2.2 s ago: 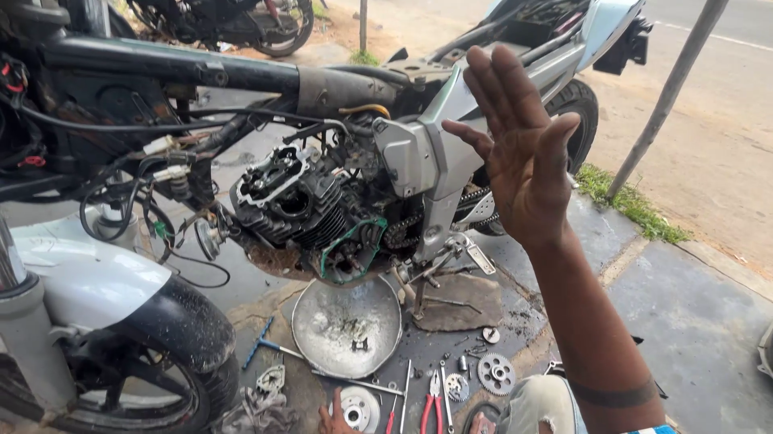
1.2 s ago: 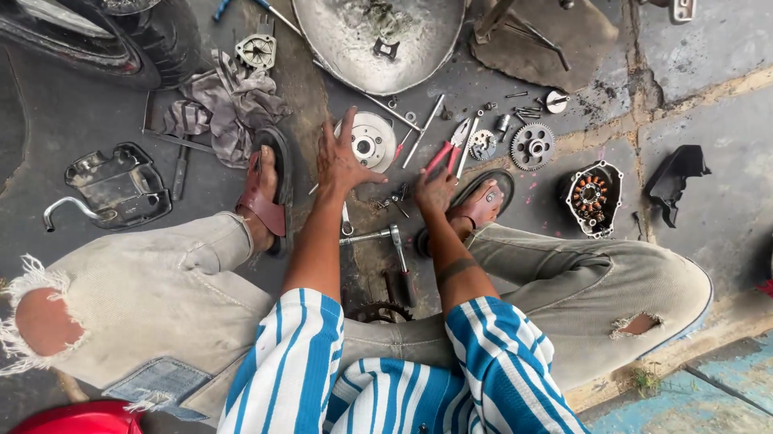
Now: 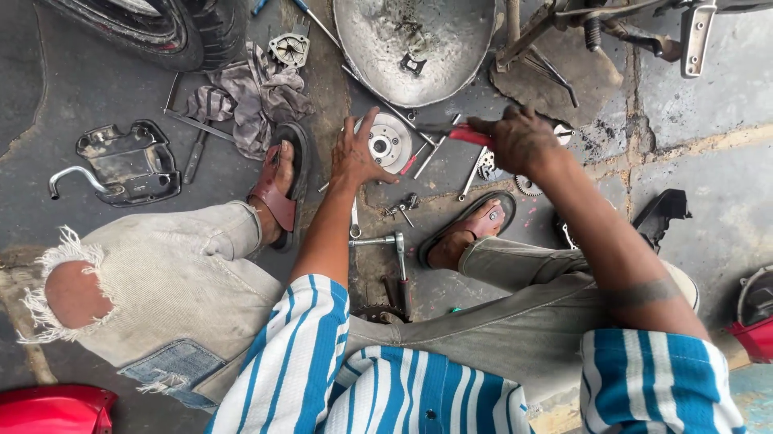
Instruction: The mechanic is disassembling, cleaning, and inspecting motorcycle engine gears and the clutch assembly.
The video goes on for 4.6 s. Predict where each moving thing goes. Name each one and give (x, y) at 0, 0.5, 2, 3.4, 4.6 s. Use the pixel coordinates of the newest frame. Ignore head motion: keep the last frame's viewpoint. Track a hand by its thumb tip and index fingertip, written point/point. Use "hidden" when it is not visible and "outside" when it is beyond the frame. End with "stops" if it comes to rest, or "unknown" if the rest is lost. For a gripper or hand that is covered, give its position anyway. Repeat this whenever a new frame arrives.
round metal flywheel rotor: (383, 143) (382, 145) (381, 143) (352, 143) (378, 144)
red-handled pliers: (461, 133) (406, 143) (467, 121) (523, 152) (436, 217)
left hand: (393, 184)/(375, 106) (394, 184)/(374, 107) (391, 181)/(376, 105) (381, 159)/(321, 99) (355, 132)/(381, 131)
right hand: (487, 149)/(475, 137) (436, 149)/(408, 127) (490, 145)/(476, 132) (526, 151)/(518, 150) (467, 180)/(474, 172)

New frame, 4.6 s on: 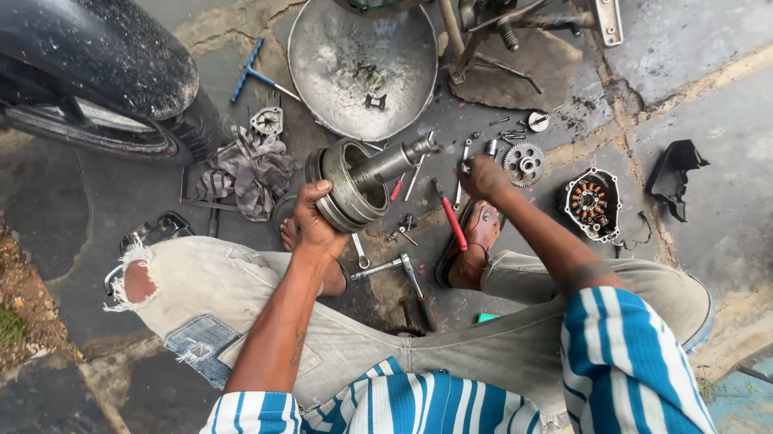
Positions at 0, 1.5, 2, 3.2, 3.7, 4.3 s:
round metal flywheel rotor: (347, 184) (392, 203) (379, 199) (333, 176) (382, 178) (379, 180)
large socket with bar handle: (394, 162) (429, 198) (406, 206) (446, 211) (518, 204) (518, 231)
left hand: (321, 182)/(350, 171) (386, 194)/(392, 169) (369, 192)/(398, 190) (276, 175)/(328, 140) (338, 170)/(375, 151) (345, 171)/(374, 161)
right hand: (456, 185)/(463, 174) (421, 219)/(427, 205) (414, 226)/(420, 206) (436, 226)/(440, 198) (510, 214)/(520, 197) (464, 180)/(463, 178)

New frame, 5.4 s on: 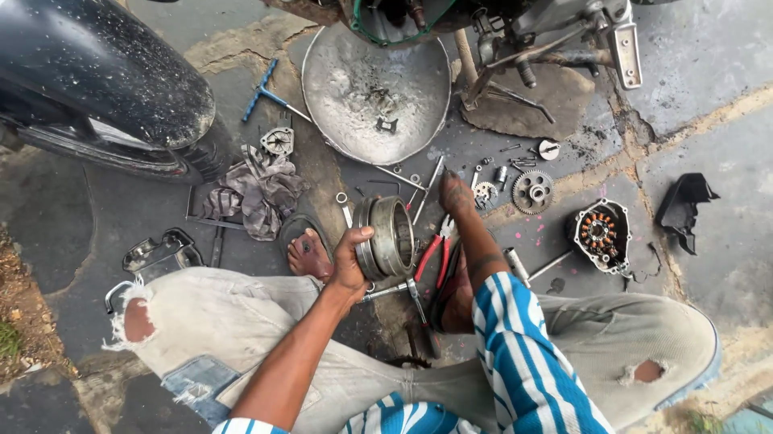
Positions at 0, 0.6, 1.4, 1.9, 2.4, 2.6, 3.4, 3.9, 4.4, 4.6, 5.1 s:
round metal flywheel rotor: (384, 237) outside outside hidden hidden hidden hidden hidden (572, 280) (558, 218) (622, 87)
left hand: (361, 231)/(383, 216) (373, 220)/(399, 220) (373, 211)/(400, 210) (370, 217)/(408, 207) (379, 224)/(408, 227) (380, 223)/(410, 225) (380, 222)/(414, 220) (383, 221)/(411, 218) (415, 235)/(394, 207) (434, 223)/(398, 195) (495, 179)/(468, 124)
right hand: (445, 183)/(444, 175) (434, 233)/(431, 228) (531, 158)/(447, 163) (424, 231)/(437, 228) (421, 229)/(424, 216) (423, 227)/(424, 215) (424, 229)/(423, 206) (413, 276)/(413, 185) (505, 195)/(511, 124) (545, 171)/(565, 98) (566, 157)/(584, 92)

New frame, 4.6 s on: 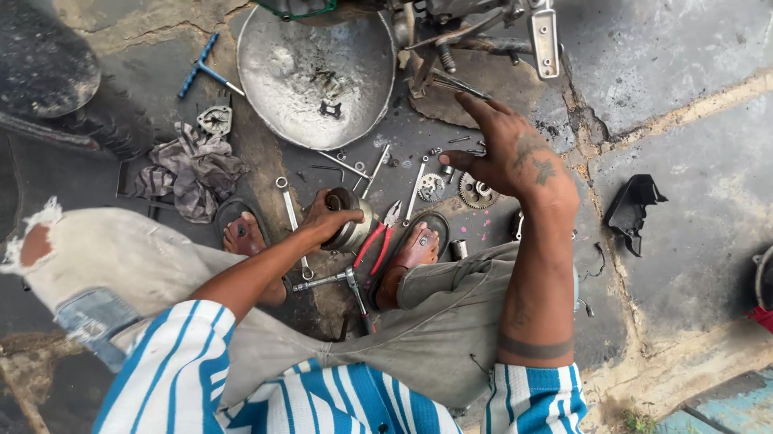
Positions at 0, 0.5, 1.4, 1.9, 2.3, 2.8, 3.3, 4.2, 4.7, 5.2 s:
round metal flywheel rotor: (347, 221) (419, 144) (404, 128) (395, 132) stops
large toothed gear with holes: (478, 190) (478, 190) (478, 190) (463, 173) (460, 168) (458, 166) hidden hidden (438, 170) (309, 173)
left hand: (362, 218)/(332, 188) (435, 175)/(410, 116) (421, 161)/(408, 103) (471, 192)/(486, 175) (473, 203)/(484, 185) (449, 224)/(456, 206) (442, 227)/(450, 214) (480, 192)/(491, 197) (414, 141)/(462, 148) (263, 146)/(335, 140)
right hand: (441, 167)/(462, 89) (463, 153)/(482, 84) (501, 158)/(525, 96) (508, 158)/(534, 101) (503, 156)/(528, 94) (498, 151)/(522, 90) (491, 150)/(514, 92) (493, 149)/(514, 89) (466, 133)/(479, 71) (335, 237)/(343, 139)

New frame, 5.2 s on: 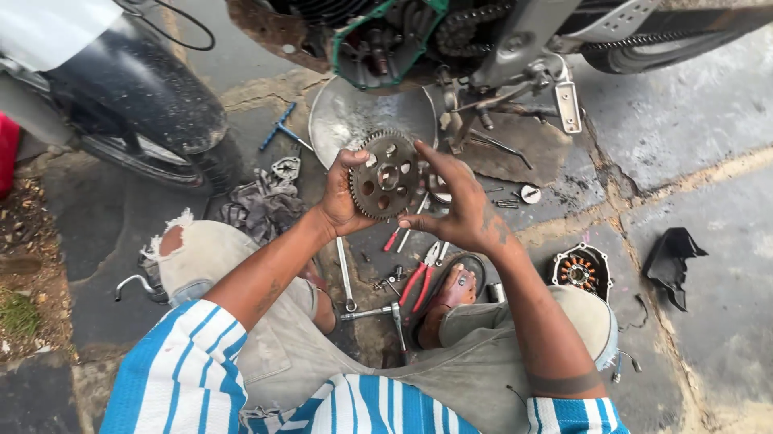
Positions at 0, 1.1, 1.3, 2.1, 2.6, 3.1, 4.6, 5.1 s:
large toothed gear with holes: (385, 176) (96, 238) (160, 208) (211, 75) (298, 139) (307, 158) (338, 75) (378, 88)
thin metal washer: hidden hidden hidden hidden hidden hidden (454, 165) (440, 185)
left hand: (357, 150)/(408, 151) (355, 191)/(386, 202) (362, 185)/(383, 195) (336, 178)/(367, 190) (315, 187)/(362, 192) (312, 186)/(365, 187) (326, 154)/(377, 152) (345, 172)/(375, 176)
right hand: (405, 223)/(419, 145) (374, 226)/(379, 205) (377, 219)/(385, 204) (361, 236)/(358, 203) (368, 221)/(362, 194) (368, 222)/(366, 195) (459, 165)/(451, 150) (448, 179)/(449, 175)

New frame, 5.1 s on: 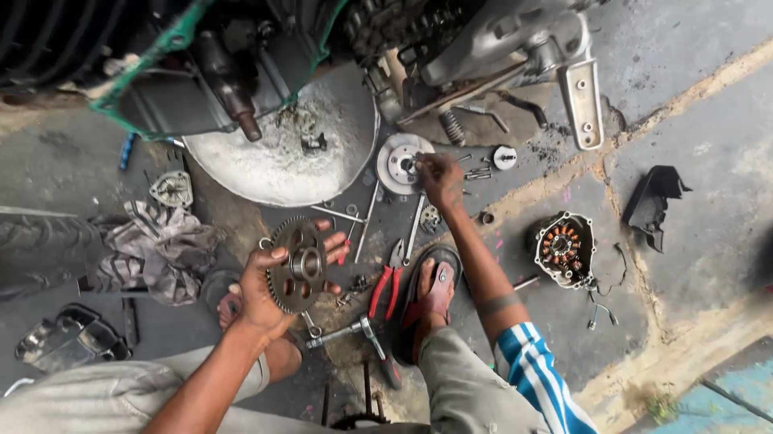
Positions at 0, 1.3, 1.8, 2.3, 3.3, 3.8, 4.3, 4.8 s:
round metal flywheel rotor: (403, 163) (403, 163) (403, 163) (403, 163) (403, 163) (403, 163) (403, 163) (411, 139)
large toothed gear with holes: (296, 264) (312, 257) (312, 259) (311, 256) (316, 237) (315, 235) (301, 233) (335, 238)
thin metal washer: (411, 166) (410, 144) (409, 141) (407, 142) hidden hidden hidden hidden
left hand: (278, 245)/(325, 218) (301, 241)/(334, 223) (304, 244)/(335, 225) (306, 243)/(334, 225) (302, 228)/(349, 203) (302, 222)/(342, 200) (299, 216)/(315, 199) (360, 264)/(316, 192)
right hand: (420, 158)/(422, 151) (413, 150)/(417, 149) (414, 162)/(408, 148) (416, 160)/(406, 148) (407, 152)/(407, 134) (404, 149)/(404, 138) (401, 151)/(403, 145) (409, 144)/(411, 142)

